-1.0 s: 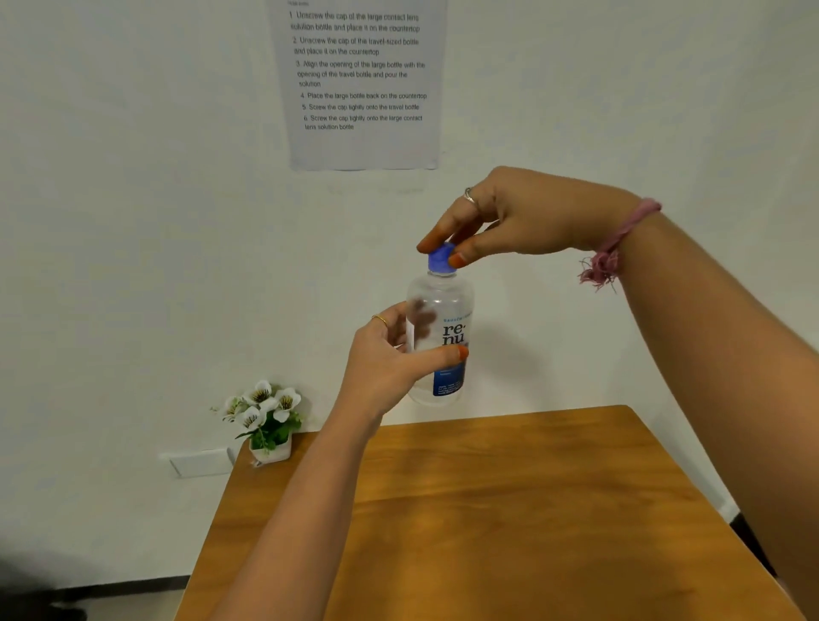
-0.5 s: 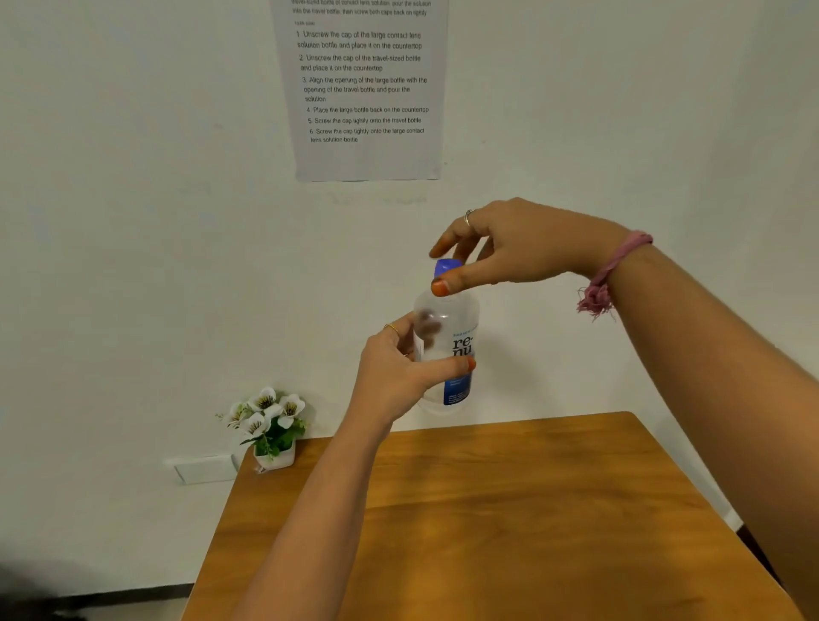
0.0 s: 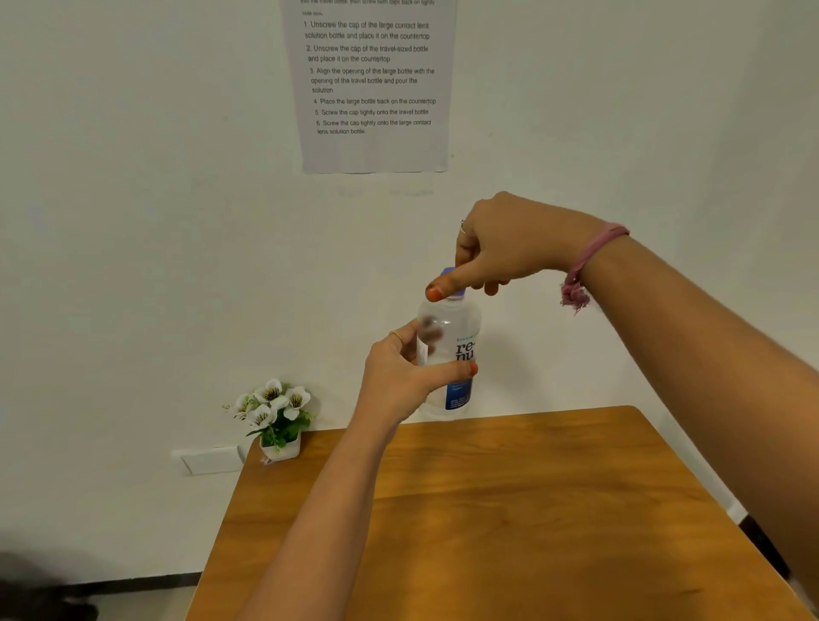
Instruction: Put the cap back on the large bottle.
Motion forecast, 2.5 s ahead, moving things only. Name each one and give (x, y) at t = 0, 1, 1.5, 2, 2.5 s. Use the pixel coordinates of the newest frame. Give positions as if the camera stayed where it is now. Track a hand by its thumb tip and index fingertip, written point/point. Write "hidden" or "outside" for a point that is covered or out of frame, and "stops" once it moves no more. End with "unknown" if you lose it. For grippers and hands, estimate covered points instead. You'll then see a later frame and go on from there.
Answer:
large clear contact lens solution bottle: (449, 355) (439, 379) (438, 391) (447, 402) (483, 478)
dark blue bottle cap: (453, 282) (444, 308) (443, 325) (451, 342) (486, 434)
left hand: (471, 365)/(443, 327) (459, 389)/(429, 345) (460, 400)/(428, 357) (470, 414)/(434, 367) (503, 506)/(476, 448)
right hand: (424, 288)/(459, 282) (441, 309)/(422, 299) (417, 311)/(428, 293) (437, 335)/(449, 333) (504, 475)/(492, 447)

